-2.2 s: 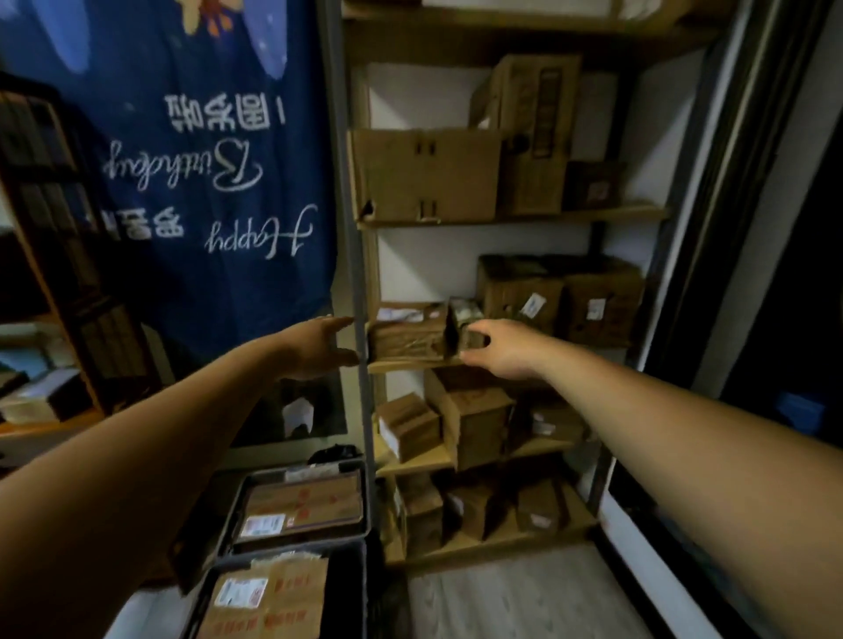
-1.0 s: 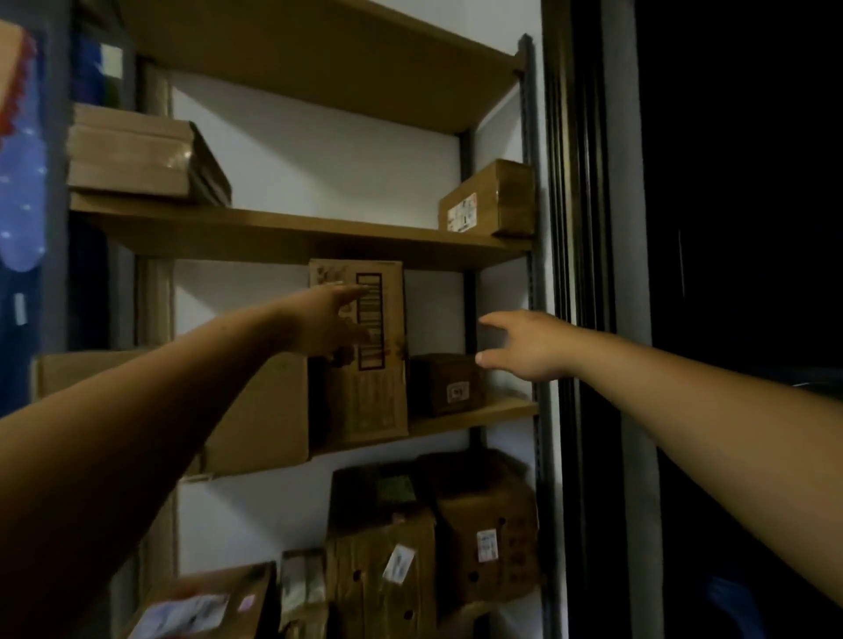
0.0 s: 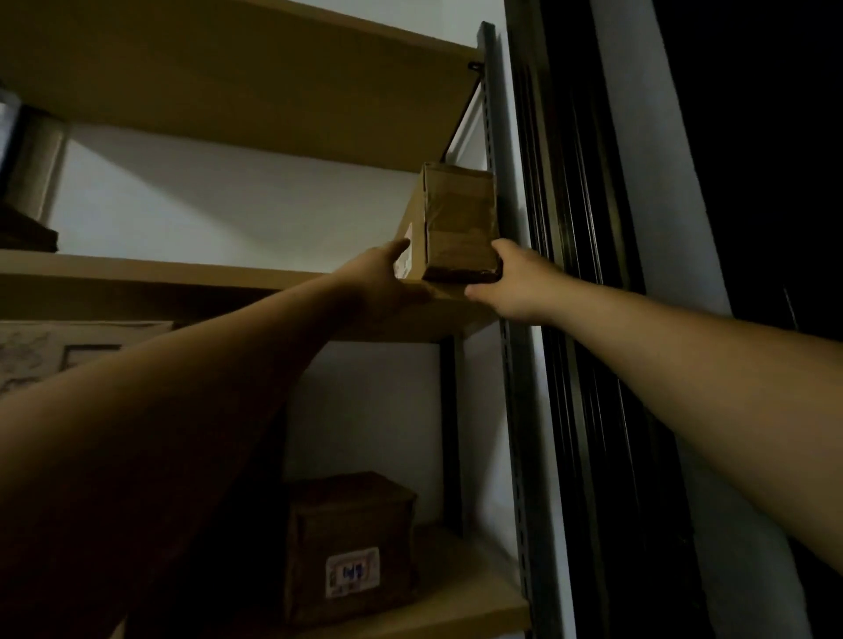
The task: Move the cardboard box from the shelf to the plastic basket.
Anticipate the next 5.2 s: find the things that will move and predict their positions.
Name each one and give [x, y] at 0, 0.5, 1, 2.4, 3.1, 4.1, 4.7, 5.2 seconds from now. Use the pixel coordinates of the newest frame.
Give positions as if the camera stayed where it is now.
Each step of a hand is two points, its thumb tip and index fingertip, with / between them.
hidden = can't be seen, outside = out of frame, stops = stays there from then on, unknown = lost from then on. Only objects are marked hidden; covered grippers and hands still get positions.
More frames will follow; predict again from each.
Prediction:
taped cardboard box with red-stamped label: [449, 225] [449, 221] [407, 196] [166, 195] [185, 224] [161, 410] [88, 612] outside
left hand: [430, 289]/[409, 231] [456, 278]/[441, 263] [397, 238]/[379, 230] outside/[26, 196] [24, 343]/[55, 296] outside outside unknown
right hand: [459, 290]/[479, 248] [448, 282]/[474, 235] [408, 261]/[435, 208] [198, 152]/[259, 175] [219, 331]/[267, 305] outside/[240, 549] [283, 574]/[374, 469] outside

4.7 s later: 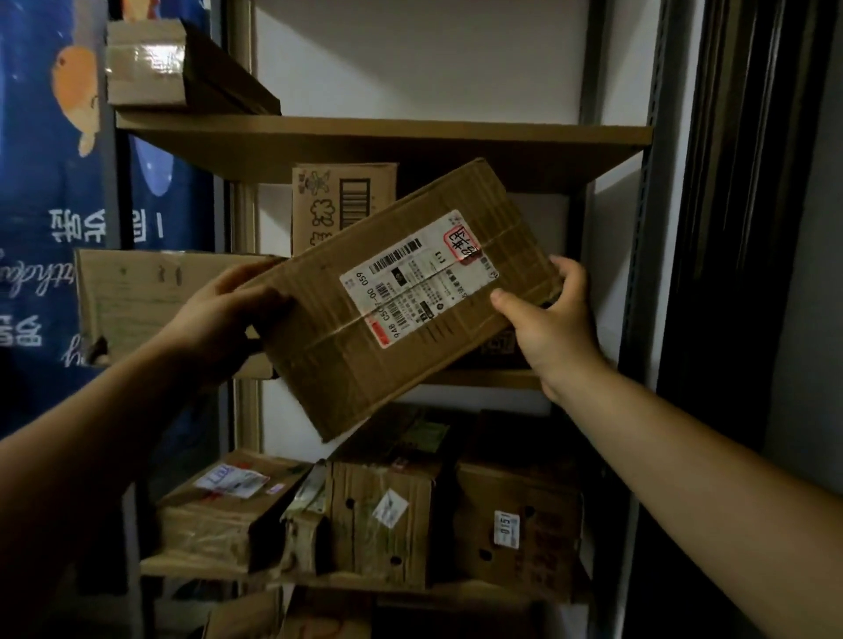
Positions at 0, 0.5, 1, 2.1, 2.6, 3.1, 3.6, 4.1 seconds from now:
taped cardboard box with red-stamped label: [407, 298] [373, 324] [226, 376] outside outside outside outside outside
right hand: [496, 289]/[541, 250] [470, 381]/[495, 344] [342, 435]/[367, 391] outside outside outside outside outside

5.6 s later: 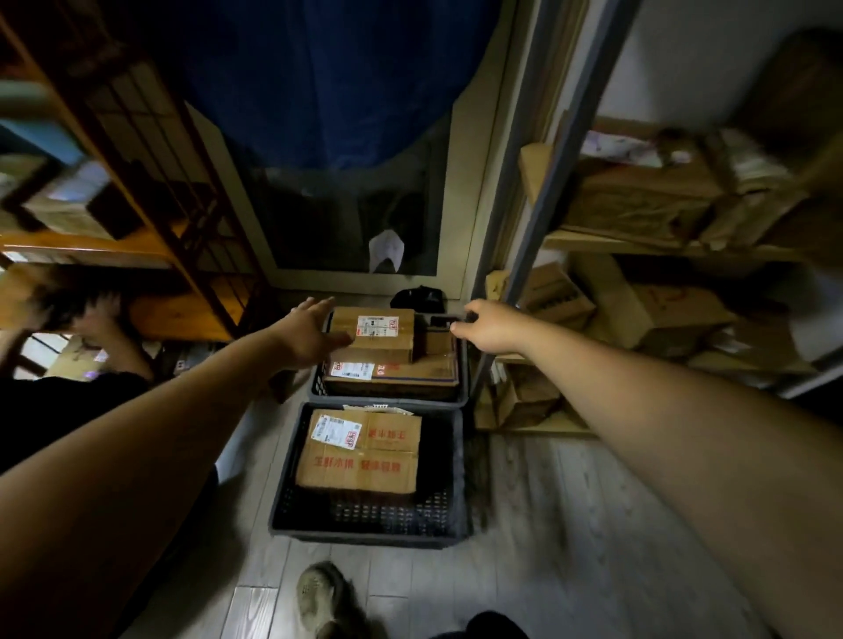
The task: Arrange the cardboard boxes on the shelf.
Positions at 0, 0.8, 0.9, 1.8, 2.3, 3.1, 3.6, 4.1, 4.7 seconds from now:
left hand: [355, 331]/[331, 291] [502, 383]/[454, 228] [572, 403]/[510, 195] unknown
right hand: [449, 321]/[466, 300] [746, 443]/[734, 342] outside unknown

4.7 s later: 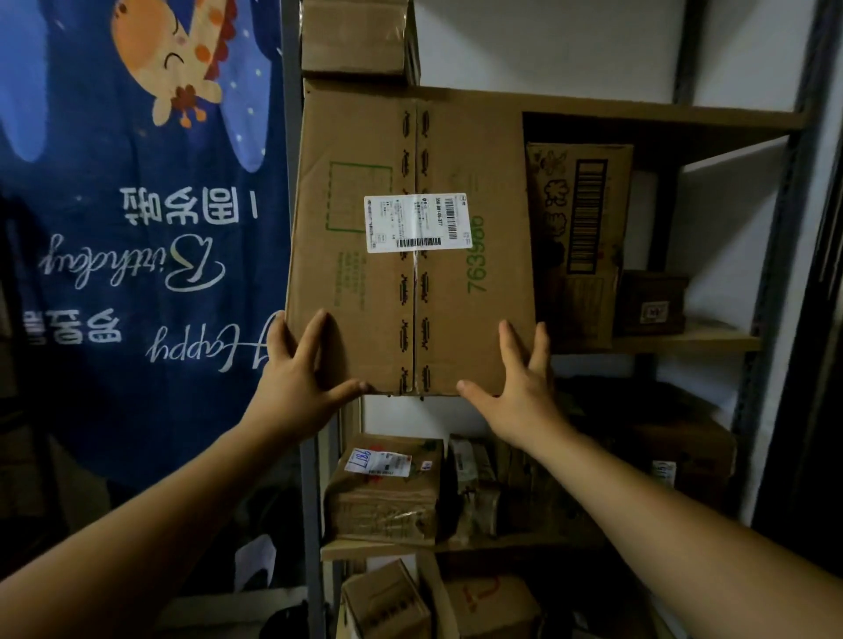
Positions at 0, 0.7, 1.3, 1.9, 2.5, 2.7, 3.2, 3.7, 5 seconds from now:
wide cardboard box with green print: [411, 244] [409, 297] [409, 304] [415, 297] [400, 295] stops
tall cardboard box with large barcode: [577, 246] [577, 246] [577, 246] [577, 246] [577, 246] [577, 246] [578, 249] [618, 245] [792, 272]
left hand: [369, 383]/[320, 305] [353, 289]/[342, 262] [358, 286]/[335, 215] [373, 335]/[369, 263] [455, 307]/[449, 245] [505, 299]/[501, 235] [576, 254]/[536, 201] [620, 264]/[581, 201] [776, 405]/[767, 294]
right hand: [458, 379]/[505, 316] [469, 298]/[485, 265] [459, 294]/[468, 237] [458, 314]/[465, 259] [527, 317]/[537, 264] [568, 308]/[587, 258] [598, 260]/[637, 207] [632, 253]/[678, 202] outside

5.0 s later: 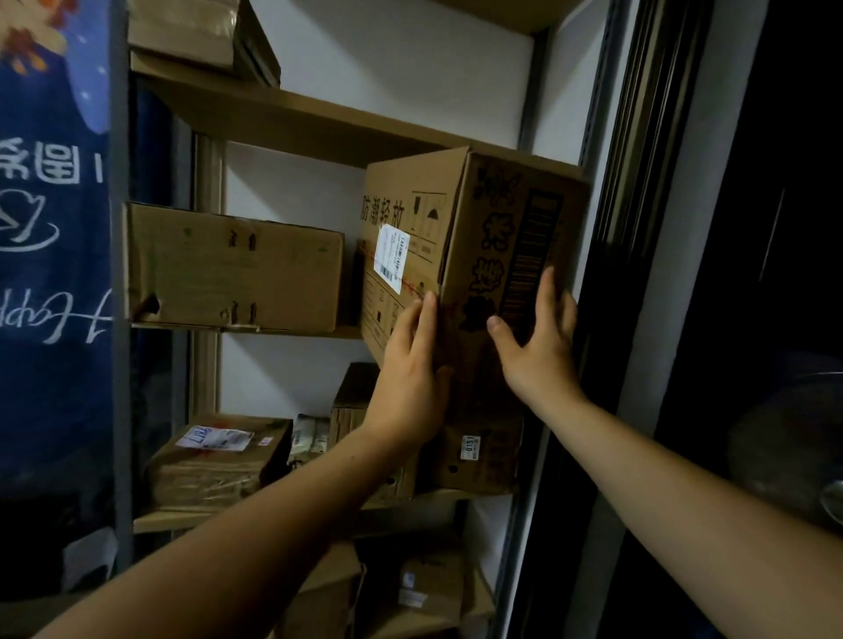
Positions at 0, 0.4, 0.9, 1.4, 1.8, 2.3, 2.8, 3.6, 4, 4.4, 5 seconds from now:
tall cardboard box with large barcode: [468, 274] [454, 266] [412, 255] [396, 246] [390, 248] stops
small brown cardboard box with sticker: [474, 300] [474, 300] [474, 300] [474, 300] [474, 300] [474, 300] [474, 300] [480, 303] [497, 310] [499, 320] [495, 318]
left hand: [444, 367]/[428, 285] [429, 357]/[414, 274] [373, 320]/[374, 250] [361, 307]/[356, 239] [348, 309]/[347, 246] [400, 311]/[394, 257] [480, 312]/[479, 265] [471, 305]/[454, 270] [487, 311]/[471, 276] [485, 310]/[477, 299] [483, 331]/[462, 308]
right hand: [495, 313]/[554, 261] [480, 305]/[526, 251] [416, 303]/[448, 241] [400, 302]/[412, 247] [396, 308]/[403, 254] [429, 341]/[433, 297] [500, 322]/[510, 285] [494, 316]/[511, 282] [513, 316]/[532, 286] [523, 320]/[532, 304] [519, 313]/[520, 289]

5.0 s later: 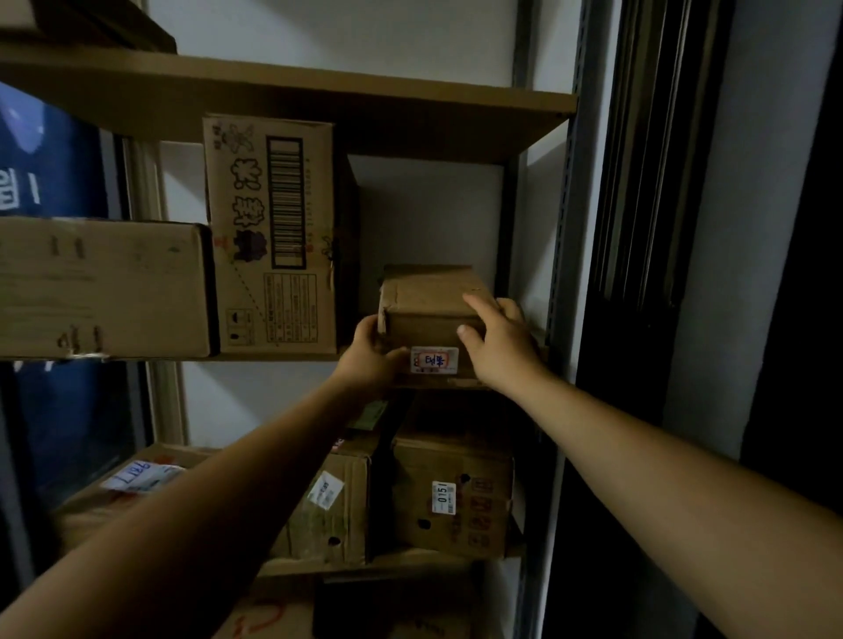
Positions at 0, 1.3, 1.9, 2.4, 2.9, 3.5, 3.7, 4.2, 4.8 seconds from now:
small brown cardboard box with sticker: [433, 324] [428, 293] [432, 286] [419, 287] [425, 277] [424, 248] [391, 268] [207, 365] outside
left hand: [407, 346]/[385, 314] [391, 309]/[379, 289] [388, 261]/[375, 234] [384, 284]/[361, 257] [396, 322]/[376, 275] [385, 295]/[371, 257] [324, 319]/[319, 271] [99, 453]/[104, 385] outside
right hand: [463, 316]/[469, 279] [472, 279]/[490, 238] [464, 253]/[480, 239] [453, 280]/[458, 269] [451, 305]/[463, 301] [454, 288]/[462, 274] [430, 308]/[437, 292] [266, 417]/[261, 392] outside

